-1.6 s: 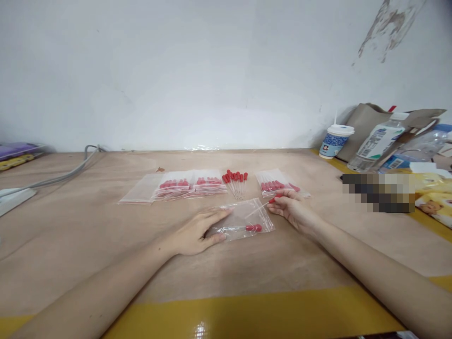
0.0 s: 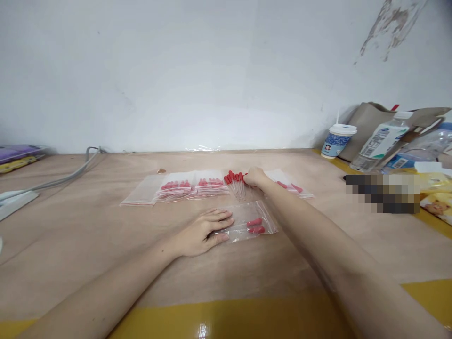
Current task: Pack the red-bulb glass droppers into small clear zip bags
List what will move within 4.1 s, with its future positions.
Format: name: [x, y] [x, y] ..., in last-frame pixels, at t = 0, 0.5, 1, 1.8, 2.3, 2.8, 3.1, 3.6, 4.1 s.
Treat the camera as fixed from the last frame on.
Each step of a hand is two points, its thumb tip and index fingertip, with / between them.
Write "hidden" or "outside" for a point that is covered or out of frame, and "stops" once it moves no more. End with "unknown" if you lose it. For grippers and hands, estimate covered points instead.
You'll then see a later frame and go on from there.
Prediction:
red-bulb glass dropper: [246, 183] [273, 180] [278, 198] [246, 219] [243, 221] stops
red-bulb glass dropper: hidden [243, 185] [243, 185] [243, 185] [243, 185] [245, 183] [277, 184] [271, 200] [255, 214]
left hand: [228, 237]/[237, 221] [227, 238]/[237, 220] [228, 237]/[237, 217] [227, 236]/[235, 211] [228, 237]/[237, 218] [228, 237]/[237, 217] [228, 237]/[237, 218] [227, 237]/[237, 218] [228, 237]/[238, 214]
right hand: [240, 179]/[244, 181] [271, 174]/[270, 174] [278, 195]/[289, 189] [262, 215]/[259, 213] [254, 184]/[254, 183] [243, 182]/[243, 178] [275, 180]/[281, 166] [269, 197]/[277, 189] [267, 214]/[262, 209]

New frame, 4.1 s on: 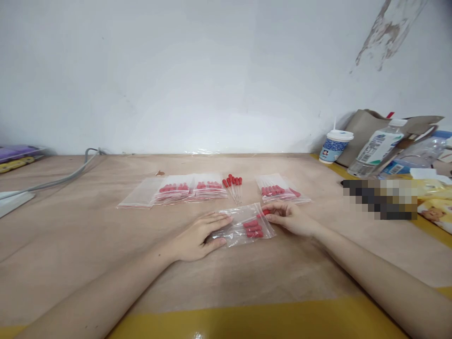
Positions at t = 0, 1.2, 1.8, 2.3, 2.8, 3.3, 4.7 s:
red-bulb glass dropper: [254, 218] [239, 221] stops
red-bulb glass dropper: [240, 187] hidden [279, 190] [269, 202] [254, 213] [243, 216] [238, 215]

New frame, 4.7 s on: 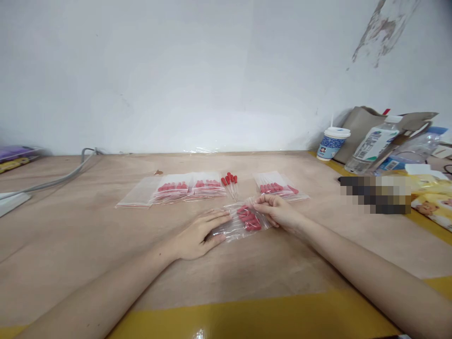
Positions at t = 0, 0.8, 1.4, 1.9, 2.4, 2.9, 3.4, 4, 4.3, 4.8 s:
clear zip bag: [241, 221] [257, 200] [261, 188] stops
clear zip bag: [138, 192] [138, 192] [136, 194] [144, 184] [205, 200] [224, 255] [228, 227] [232, 230] stops
red-bulb glass dropper: [244, 231] [261, 209] hidden hidden hidden hidden hidden hidden hidden hidden
red-bulb glass dropper: [242, 226] [259, 204] hidden hidden hidden hidden hidden hidden hidden hidden
red-bulb glass dropper: [240, 222] [257, 201] hidden hidden hidden hidden hidden hidden hidden hidden
red-bulb glass dropper: [238, 218] [255, 197] hidden hidden hidden hidden hidden hidden hidden hidden
red-bulb glass dropper: [237, 213] [254, 192] hidden hidden hidden hidden hidden hidden hidden hidden
red-bulb glass dropper: [236, 186] [236, 186] [236, 186] [236, 186] [236, 185] [252, 174] [269, 197] [263, 200] [263, 205] [250, 222]
left hand: [224, 236]/[235, 217] [218, 223]/[225, 204] [163, 183]/[163, 177] [145, 192]/[144, 201] [188, 199]/[192, 201] [229, 235]/[221, 220] [226, 237]/[236, 226] [233, 252]/[242, 228] [233, 252]/[243, 226] [234, 252]/[238, 212]
right hand: [252, 204]/[257, 205] [271, 186]/[273, 188] [276, 184]/[277, 184] [250, 189]/[251, 190] [231, 185]/[236, 187] [251, 176]/[252, 175] [264, 196]/[275, 180] [262, 196]/[270, 186] [261, 200]/[267, 189] [263, 222]/[260, 216]

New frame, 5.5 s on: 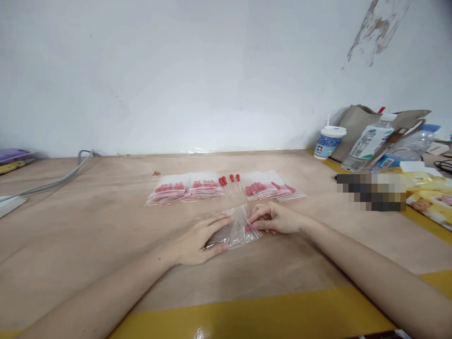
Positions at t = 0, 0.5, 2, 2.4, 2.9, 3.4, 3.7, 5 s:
clear zip bag: [232, 230] [233, 227] [238, 224] [239, 221] [238, 221] [238, 219] [238, 219] [239, 223]
red-bulb glass dropper: [239, 185] [239, 185] [240, 183] [256, 179] [269, 198] [265, 201] [252, 212] [237, 226]
left hand: [227, 247]/[235, 219] [229, 246]/[236, 217] [221, 235]/[231, 225] stops
right hand: [255, 229]/[249, 228] [245, 214]/[252, 226] [235, 184]/[236, 181] [256, 178]/[259, 162] [270, 195]/[278, 183] [267, 197]/[275, 191] [260, 211]/[264, 208] [228, 181]/[233, 178]

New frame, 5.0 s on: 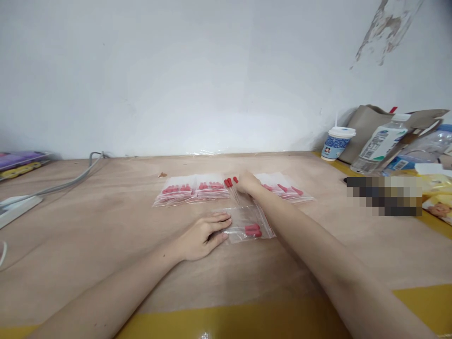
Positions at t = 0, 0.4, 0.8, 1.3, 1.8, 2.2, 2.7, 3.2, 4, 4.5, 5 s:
red-bulb glass dropper: [239, 186] [276, 186] [263, 207] [246, 221] [243, 225] stops
red-bulb glass dropper: [232, 188] [232, 188] [232, 188] [232, 188] [232, 188] [233, 188] [283, 192] [260, 212] [250, 219] [241, 221] [238, 216]
right hand: [234, 183]/[238, 180] [273, 182]/[279, 167] [272, 198]/[277, 196] [261, 219]/[259, 219] [254, 193]/[252, 194] [229, 189]/[231, 189] [276, 190]/[291, 173] [272, 203]/[276, 200] [267, 216]/[264, 215] [261, 220]/[259, 215] [265, 203]/[264, 199]

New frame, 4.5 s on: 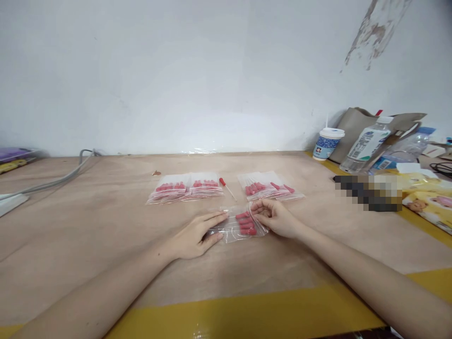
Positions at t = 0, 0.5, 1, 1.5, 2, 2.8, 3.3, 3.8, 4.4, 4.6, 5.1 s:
clear zip bag: [256, 186] [256, 186] [256, 186] [256, 186] [256, 186] [256, 186] [256, 186] [256, 186] [259, 186] [249, 184] [217, 186]
clear zip bag: [238, 223] [239, 222] [239, 223] [238, 221] [238, 221] [239, 221] [246, 212] [236, 182] [231, 187] [225, 186] [194, 186]
red-bulb glass dropper: [238, 232] [238, 232] [238, 232] [238, 232] [238, 232] [238, 232] [244, 225] hidden hidden hidden hidden
red-bulb glass dropper: [237, 227] [237, 227] [237, 227] [237, 227] [237, 227] [237, 227] [243, 219] hidden hidden hidden hidden
red-bulb glass dropper: [236, 222] [236, 222] [236, 222] [236, 222] [236, 222] [236, 222] [241, 214] hidden hidden hidden hidden
red-bulb glass dropper: [234, 218] [231, 213] [231, 213] [231, 213] [231, 213] [231, 213] [238, 205] hidden hidden hidden hidden
red-bulb glass dropper: [227, 188] [227, 188] [225, 185] [275, 189] [249, 209] [233, 216] [241, 209] hidden hidden hidden hidden
stack of bagged droppers: [169, 189] [169, 189] [169, 189] [169, 189] [169, 189] [169, 189] [169, 189] [169, 189] [169, 189] [167, 188] [132, 189]
stack of bagged droppers: [205, 186] [205, 186] [205, 186] [205, 186] [205, 186] [205, 186] [205, 186] [205, 186] [204, 186] [198, 184] [160, 188]
stack of bagged droppers: [280, 186] [280, 186] [280, 186] [280, 186] [280, 186] [280, 186] [280, 186] [280, 186] [281, 187] [268, 186] [227, 186]
right hand: [254, 217]/[252, 212] [257, 200]/[256, 197] [222, 186]/[225, 180] [271, 186]/[282, 172] [261, 207]/[261, 204] [252, 199]/[252, 202] [258, 199]/[258, 202] [237, 178]/[235, 184] [261, 190]/[264, 180] [242, 193]/[245, 182] [225, 179]/[228, 173]

